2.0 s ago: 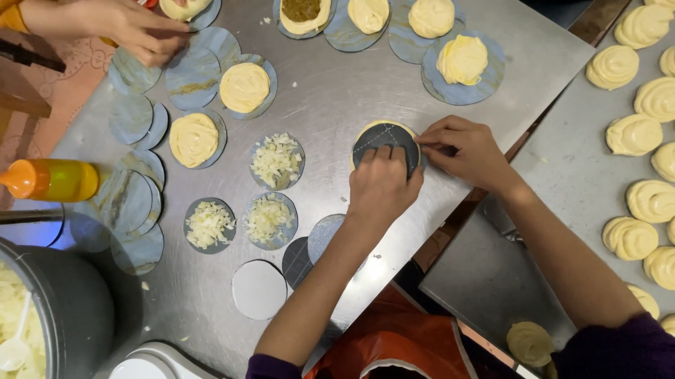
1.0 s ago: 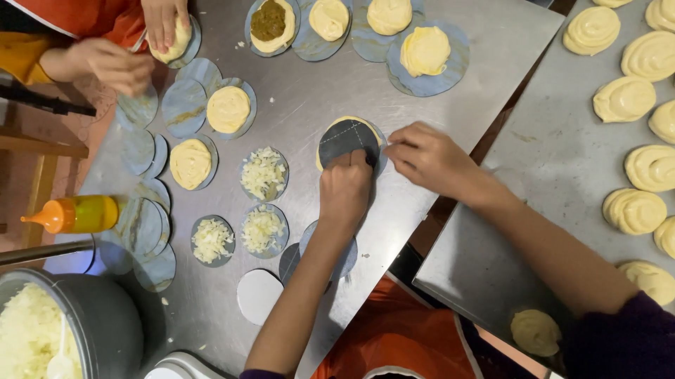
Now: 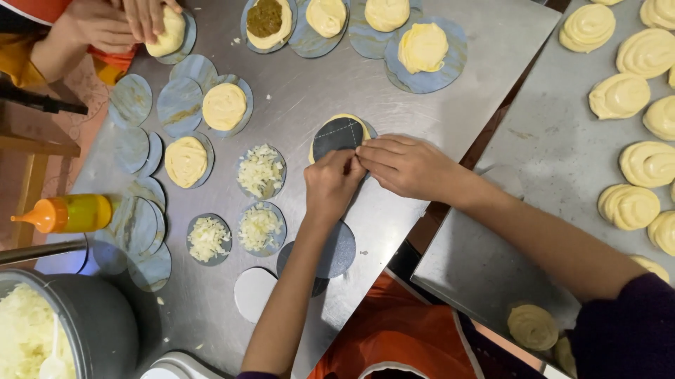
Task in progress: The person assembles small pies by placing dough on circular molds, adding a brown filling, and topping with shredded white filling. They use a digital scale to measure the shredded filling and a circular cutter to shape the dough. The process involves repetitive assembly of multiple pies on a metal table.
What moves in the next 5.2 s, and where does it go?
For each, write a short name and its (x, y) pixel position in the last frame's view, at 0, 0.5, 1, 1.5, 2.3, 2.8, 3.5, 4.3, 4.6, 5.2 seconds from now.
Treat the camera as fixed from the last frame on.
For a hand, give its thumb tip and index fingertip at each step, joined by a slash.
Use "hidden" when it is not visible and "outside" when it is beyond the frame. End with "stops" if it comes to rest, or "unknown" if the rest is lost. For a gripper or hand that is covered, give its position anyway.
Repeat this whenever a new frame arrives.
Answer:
black disc with dashed white lines: (339, 142) (331, 142) (328, 139) (318, 132) (331, 129) (312, 118) (268, 79) stops
dough round on blue disc: (342, 144) (318, 148) (313, 146) (308, 143) (306, 136) (302, 148) (272, 155) (284, 148) (292, 152) (300, 153)
left hand: (355, 159)/(355, 159) (366, 163)/(340, 146) (345, 158)/(342, 161) (318, 149)/(320, 146) (331, 150)/(332, 144) (276, 116)/(281, 116) (356, 175)/(325, 139) (384, 199)/(362, 150) (348, 181)/(353, 152) (395, 208)/(382, 153)
right hand: (368, 169)/(361, 160) (368, 163)/(364, 156) (367, 159)/(356, 152) (367, 159)/(352, 156) (335, 174)/(338, 155) (355, 187)/(347, 168) (371, 177)/(361, 146) (369, 172)/(361, 140) (373, 179)/(366, 157) (381, 175)/(391, 152)

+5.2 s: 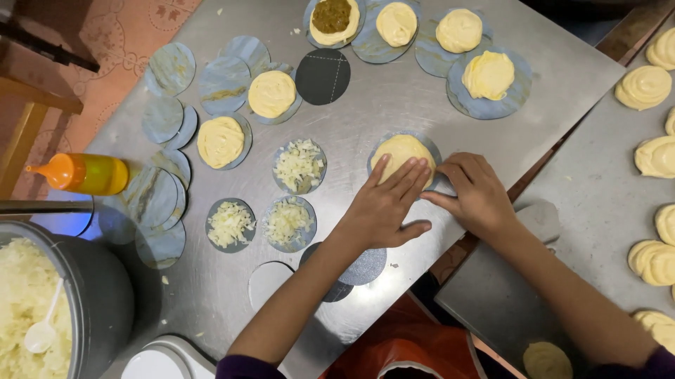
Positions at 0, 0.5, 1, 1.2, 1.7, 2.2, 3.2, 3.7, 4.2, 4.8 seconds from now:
dough round on blue disc: (403, 160) (397, 162) (410, 161) (404, 167) hidden hidden hidden (359, 139) stops
brown filling patty: hidden hidden hidden hidden outside outside outside outside (382, 110) (372, 134)
brown filling patty: hidden hidden hidden hidden outside outside outside hidden hidden (223, 137)
left hand: (435, 226)/(432, 170) (427, 236)/(423, 185) (416, 203)/(408, 152) (409, 220)/(399, 174) outside/(221, 378) outside outside unknown
right hand: (423, 191)/(437, 170) (411, 184)/(415, 153) (421, 184)/(422, 150) (418, 199)/(425, 189) unknown

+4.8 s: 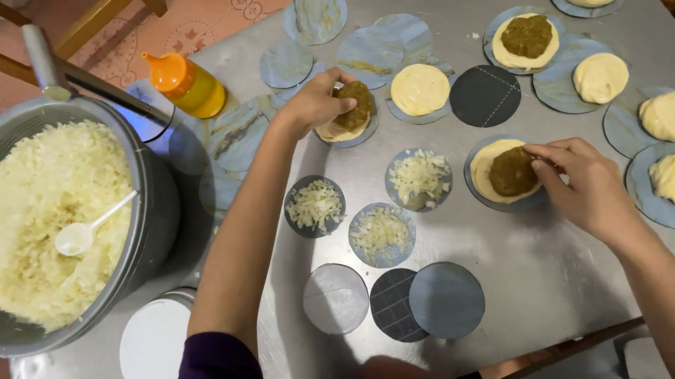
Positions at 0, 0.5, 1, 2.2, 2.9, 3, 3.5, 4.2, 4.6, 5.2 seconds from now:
dark disc with grid lines: (397, 305) (397, 305) (397, 305) (415, 311) (405, 336) (465, 320) outside outside (642, 256) (644, 259)
speckled blue-grey disc: (446, 300) (444, 298) (506, 314) (498, 308) (518, 327) (533, 324) stops
dough round on blue disc: (660, 180) (660, 180) (660, 180) (660, 180) (660, 180) (660, 180) (671, 179) (620, 244) (605, 278) (615, 270)
left hand: (352, 98)/(354, 89) (346, 115)/(341, 84) (354, 154)/(364, 142) (400, 331)/(432, 282) (398, 338)/(422, 307) (446, 328)/(451, 308) (643, 172)/(624, 153) (577, 233)/(596, 212) (578, 257)/(571, 239) outside
right hand: (540, 166)/(526, 147) (451, 341)/(434, 271) (491, 299)/(482, 264) (474, 341)/(498, 303) (505, 356)/(511, 334) (501, 370)/(495, 320) outside outside outside/(650, 244) (668, 291)/(674, 294)

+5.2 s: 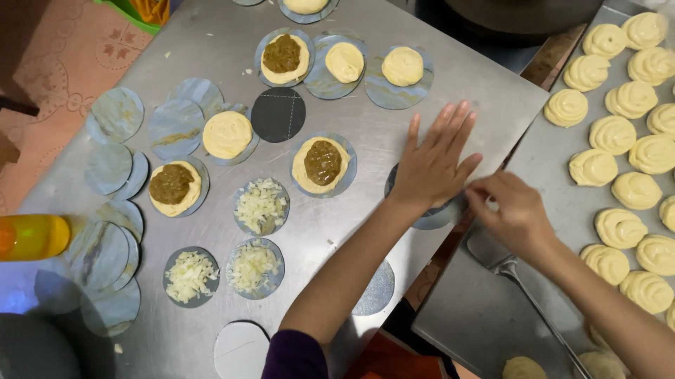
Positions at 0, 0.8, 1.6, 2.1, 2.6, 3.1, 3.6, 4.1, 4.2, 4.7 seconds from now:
dark disc with grid lines: (420, 189) (421, 194) (427, 193) (434, 197) (424, 189) (425, 187) (423, 189) (423, 185) (425, 182) (422, 180)
left hand: (482, 153)/(472, 111) (483, 167)/(481, 126) (471, 243)/(444, 179) (435, 203)/(432, 190) (432, 208)/(434, 223) (437, 215)/(434, 212) (433, 217)/(434, 216) (433, 209)/(429, 215) (433, 206)/(430, 212) (427, 206)/(430, 202)
right hand: (469, 196)/(473, 196) (462, 216)/(458, 213) (458, 212)/(460, 211) (463, 215)/(466, 212) (464, 214)/(463, 209) (466, 216)/(462, 209) (468, 219)/(461, 211) (468, 219)/(458, 211) (466, 220)/(458, 214) (440, 222)/(438, 206)

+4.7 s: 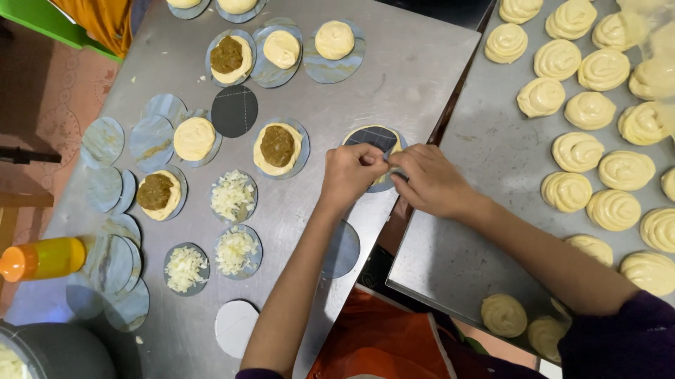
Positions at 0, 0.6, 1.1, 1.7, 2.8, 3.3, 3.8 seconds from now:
dark disc with grid lines: (371, 141) (373, 139) (372, 141) (320, 144) (344, 140) (306, 128) (324, 4)
left hand: (381, 165)/(383, 160) (383, 165)/(382, 158) (379, 165)/(379, 157) (296, 141)/(300, 138) (340, 159)/(343, 148) (306, 157)/(308, 144) (316, 35)/(329, 12)
right hand: (394, 178)/(390, 163) (386, 196)/(383, 181) (381, 200)/(377, 186) (388, 191)/(382, 179) (361, 160)/(361, 132) (372, 161)/(371, 150) (350, 83)/(350, 68)

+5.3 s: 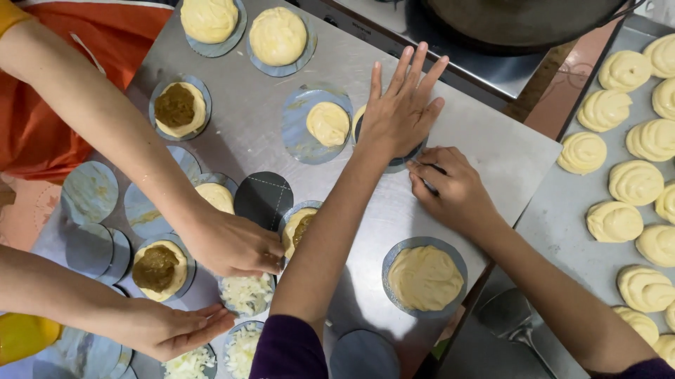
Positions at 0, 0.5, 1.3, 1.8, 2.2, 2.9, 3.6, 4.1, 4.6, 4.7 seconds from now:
dark disc with grid lines: (391, 135) (393, 134) (393, 129) (422, 171) (417, 161) (399, 165) (399, 162) (399, 164) (351, 160) (334, 153)
dough round on blue disc: (384, 134) (386, 132) (393, 136) (424, 180) (421, 172) (420, 187) (421, 192) (419, 191) (408, 192) (409, 195)
left hand: (442, 99)/(444, 59) (444, 96)/(447, 57) (423, 133)/(410, 85) (425, 211)/(442, 119) (444, 187)/(429, 176) (407, 187)/(409, 190) (394, 184)/(399, 181) (395, 183)/(398, 179) (323, 163)/(330, 154) (302, 164)/(309, 155)
right hand: (411, 172)/(415, 167) (413, 172)/(415, 169) (454, 144)/(448, 148) (480, 133)/(469, 139) (478, 134)/(467, 136) (436, 186)/(435, 178) (416, 217)/(423, 202) (412, 215)/(418, 185) (414, 234)/(405, 208) (420, 229)/(410, 207)

